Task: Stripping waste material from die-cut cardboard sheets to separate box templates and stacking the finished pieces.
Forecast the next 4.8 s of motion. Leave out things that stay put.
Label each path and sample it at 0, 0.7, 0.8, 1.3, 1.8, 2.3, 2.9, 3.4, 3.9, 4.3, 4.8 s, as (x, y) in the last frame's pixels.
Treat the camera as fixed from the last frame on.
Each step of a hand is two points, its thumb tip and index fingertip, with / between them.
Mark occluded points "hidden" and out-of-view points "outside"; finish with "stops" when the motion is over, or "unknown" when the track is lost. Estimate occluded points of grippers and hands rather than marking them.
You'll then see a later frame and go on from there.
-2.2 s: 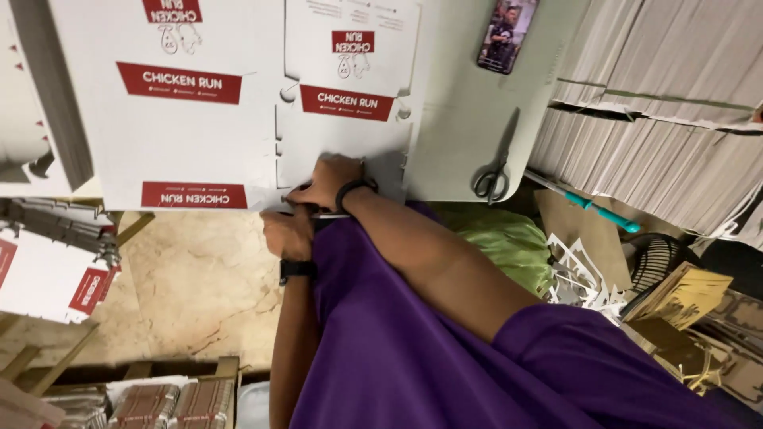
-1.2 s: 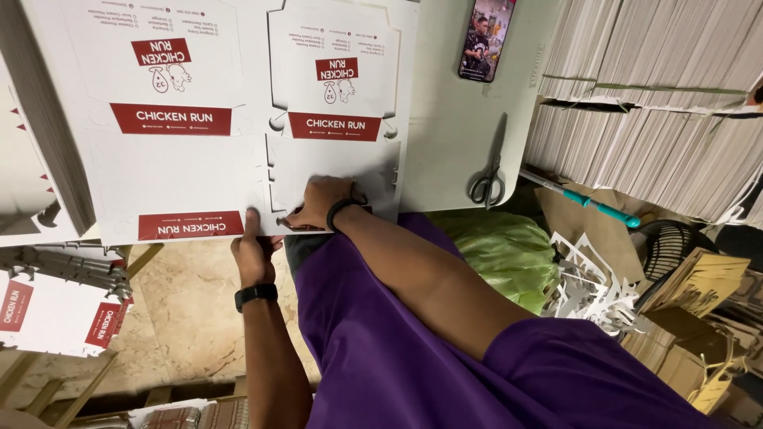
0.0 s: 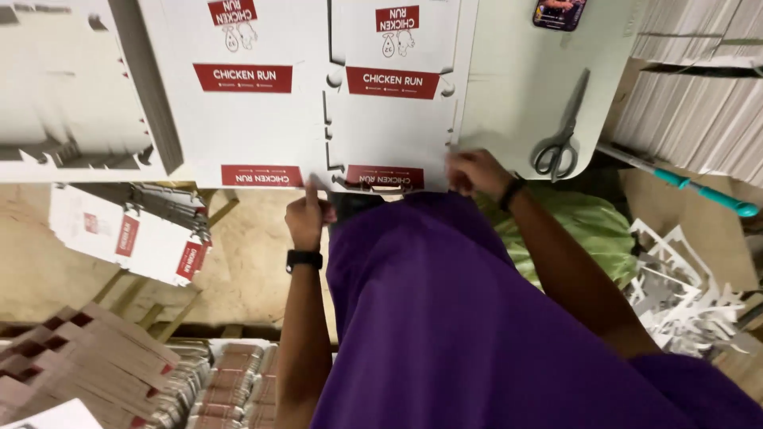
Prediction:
white die-cut cardboard sheet frame: (315, 79) (303, 75) (299, 79) (297, 81) (304, 79) (305, 78) (312, 77) (314, 68) (315, 70) (322, 77) (332, 77)
Chicken Run box template: (392, 83) (396, 81) (397, 85) (398, 85) (400, 85) (403, 84) (396, 87) (409, 88) (395, 81) (404, 87) (484, 116)
left hand: (313, 178)/(328, 202) (418, 179)/(437, 102) (419, 181)/(437, 103) (418, 176)/(438, 101) (423, 176)/(437, 102) (419, 166)/(439, 104) (427, 159)/(440, 100) (428, 201)/(432, 169) (394, 203)/(384, 197) (384, 221)/(381, 220) (375, 216)/(381, 211)
right hand: (441, 156)/(448, 180) (454, 171)/(428, 183) (451, 173)/(426, 186) (447, 177)/(421, 198) (442, 165)/(432, 191) (439, 171)/(430, 197) (435, 182)/(442, 210) (439, 174)/(439, 202) (428, 173)/(418, 178) (419, 162)/(418, 170) (523, 186)/(528, 181)

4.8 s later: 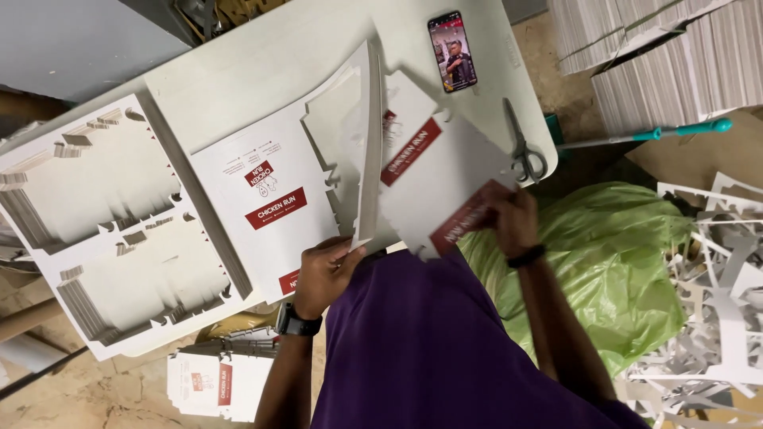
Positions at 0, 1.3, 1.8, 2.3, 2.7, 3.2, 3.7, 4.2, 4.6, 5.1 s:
white die-cut cardboard sheet frame: (320, 185) (307, 148) (307, 148) (307, 148) (307, 148) (307, 148) (328, 176) (338, 181) (340, 187) (318, 175)
Chicken Run box template: (414, 155) (412, 204) (332, 283) (262, 381) (249, 393) (230, 387) stops
Chicken Run box template: (275, 209) (275, 209) (275, 209) (275, 209) (275, 209) (275, 209) (278, 208) (296, 209) (292, 206) (289, 203)
left hand: (363, 248)/(366, 243) (313, 270)/(306, 265) (273, 413)/(263, 403) outside outside (252, 404)/(243, 403) (281, 278)/(261, 269) (316, 255)/(276, 250) (334, 201)/(292, 148) (335, 196)/(297, 156)
right hand: (491, 194)/(493, 188) (546, 141)/(537, 133) (376, 225)/(364, 226) (279, 361)/(281, 350) (278, 387)/(285, 375) (346, 318)/(354, 306) (412, 221)/(408, 216) (336, 161)/(336, 142) (312, 156)/(329, 149) (299, 153)/(309, 153)

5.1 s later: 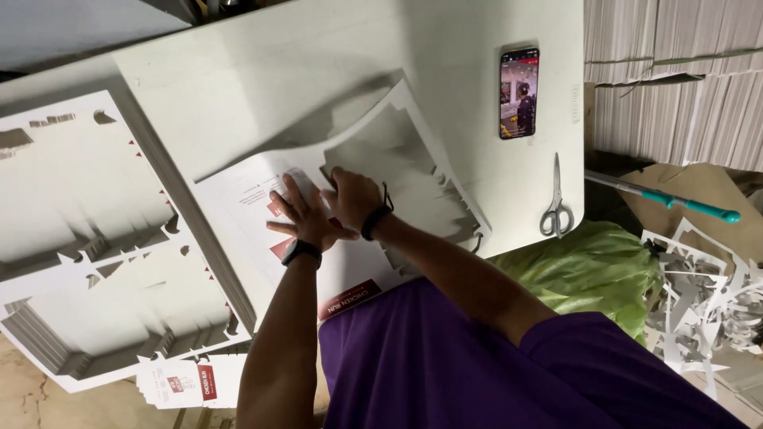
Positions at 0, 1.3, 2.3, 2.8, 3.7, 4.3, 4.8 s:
white die-cut cardboard sheet frame: (340, 209) (344, 199) (346, 212) (366, 202) (382, 200) (371, 200) (375, 208)
Chicken Run box template: (304, 236) (304, 235) (305, 238) (319, 236) (324, 243) (317, 238) (324, 244)
left hand: (358, 235)/(314, 179) (361, 237)/(321, 186) (327, 220)/(297, 189) (260, 210)/(233, 210) (268, 210)/(256, 218) (264, 221)/(266, 237) (258, 210)/(263, 209)
right hand: (326, 190)/(337, 189) (317, 161)/(325, 207) (298, 190)/(308, 189) (335, 155)/(346, 147) (259, 232)/(284, 247) (267, 225)/(282, 245) (280, 236)/(289, 248)

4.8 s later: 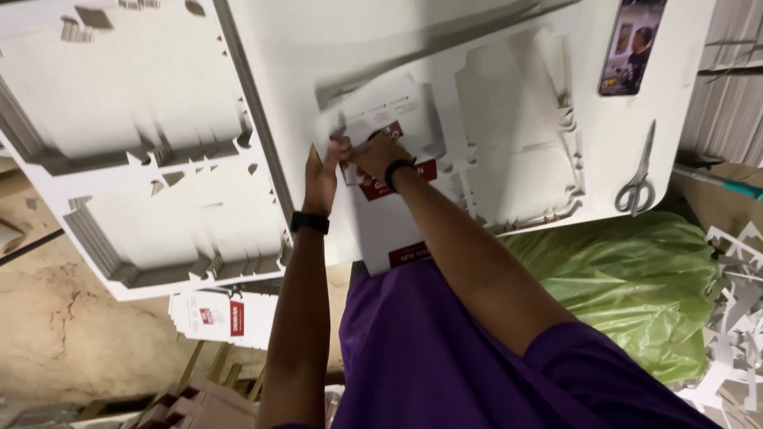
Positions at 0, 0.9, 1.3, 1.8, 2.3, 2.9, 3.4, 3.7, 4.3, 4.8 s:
white die-cut cardboard sheet frame: (455, 149) (451, 136) (457, 126) (456, 135) (447, 147) (441, 145) (442, 144) (443, 145) (447, 143) (456, 147)
left hand: (345, 126)/(342, 131) (314, 151)/(334, 182) (334, 170)/(345, 215) (320, 162)/(343, 175) (367, 227)/(336, 215) (362, 221)/(339, 218) (362, 239)/(347, 236) (378, 245)/(353, 246) (378, 240)/(358, 238) (377, 243)/(368, 244)
right hand: (352, 165)/(360, 179) (350, 192)/(373, 199) (365, 193)/(377, 199) (357, 191)/(375, 198) (357, 193)/(372, 201) (390, 250)/(409, 242) (384, 241)/(406, 246) (382, 242)/(401, 248) (388, 259)/(406, 243) (380, 255)/(404, 250)

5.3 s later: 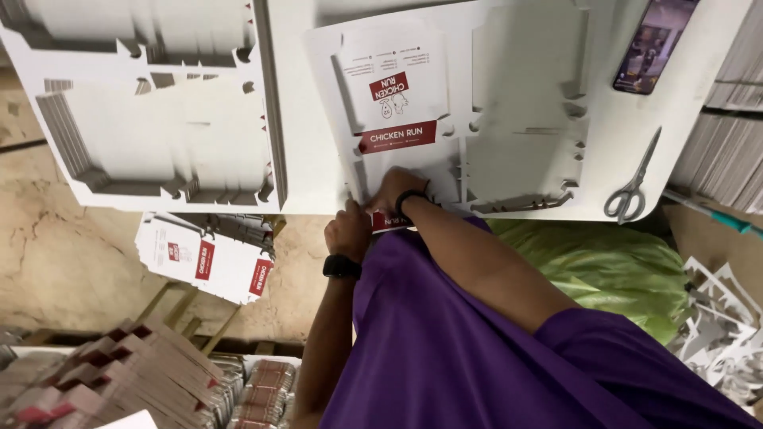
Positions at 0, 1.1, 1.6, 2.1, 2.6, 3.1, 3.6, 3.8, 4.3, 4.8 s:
left hand: (362, 214)/(355, 214) (386, 207)/(378, 209) (391, 216)/(381, 224) (394, 222)/(383, 222) (367, 215)/(365, 222) (372, 226)/(364, 227) (361, 225)/(350, 231) (364, 226)/(353, 229) (353, 208)/(348, 228) (366, 218)/(358, 233)
right hand: (369, 216)/(386, 210) (391, 223)/(409, 214) (392, 228)/(407, 222) (397, 220)/(405, 220) (375, 220)/(394, 222) (354, 221)/(379, 221) (355, 214)/(379, 207) (359, 217)/(378, 208) (359, 207)/(381, 200) (369, 207)/(383, 205)

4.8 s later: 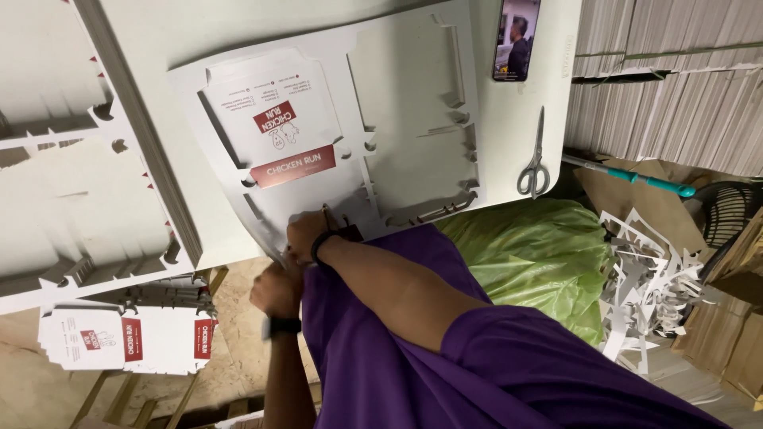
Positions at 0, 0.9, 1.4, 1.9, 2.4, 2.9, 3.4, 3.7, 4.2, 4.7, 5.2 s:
white die-cut cardboard sheet frame: (355, 141) (348, 149) (353, 154) (350, 145) (342, 148) (344, 146) (341, 149) (339, 152) (346, 157) (345, 157) (339, 154)
Chicken Run box template: (292, 167) (295, 163) (291, 165) (290, 163) (277, 164) (277, 166) (281, 168) stops
left hand: (291, 260)/(289, 276) (321, 275)/(312, 300) (288, 267)/(278, 292) (357, 239)/(357, 175) (350, 238)/(348, 170) (353, 239)/(344, 172) (364, 239)/(345, 170) (357, 248)/(339, 176) (355, 247)/(345, 177) (345, 240)/(345, 179) (350, 227)/(347, 180)
right hand: (293, 248)/(307, 242) (312, 249)/(336, 247) (326, 246)/(332, 258) (328, 244)/(319, 243) (339, 251)/(330, 255) (343, 257)/(329, 262) (375, 225)/(370, 227) (373, 234)/(353, 238) (373, 229)/(355, 241) (371, 236)/(361, 260) (348, 238)/(365, 246)

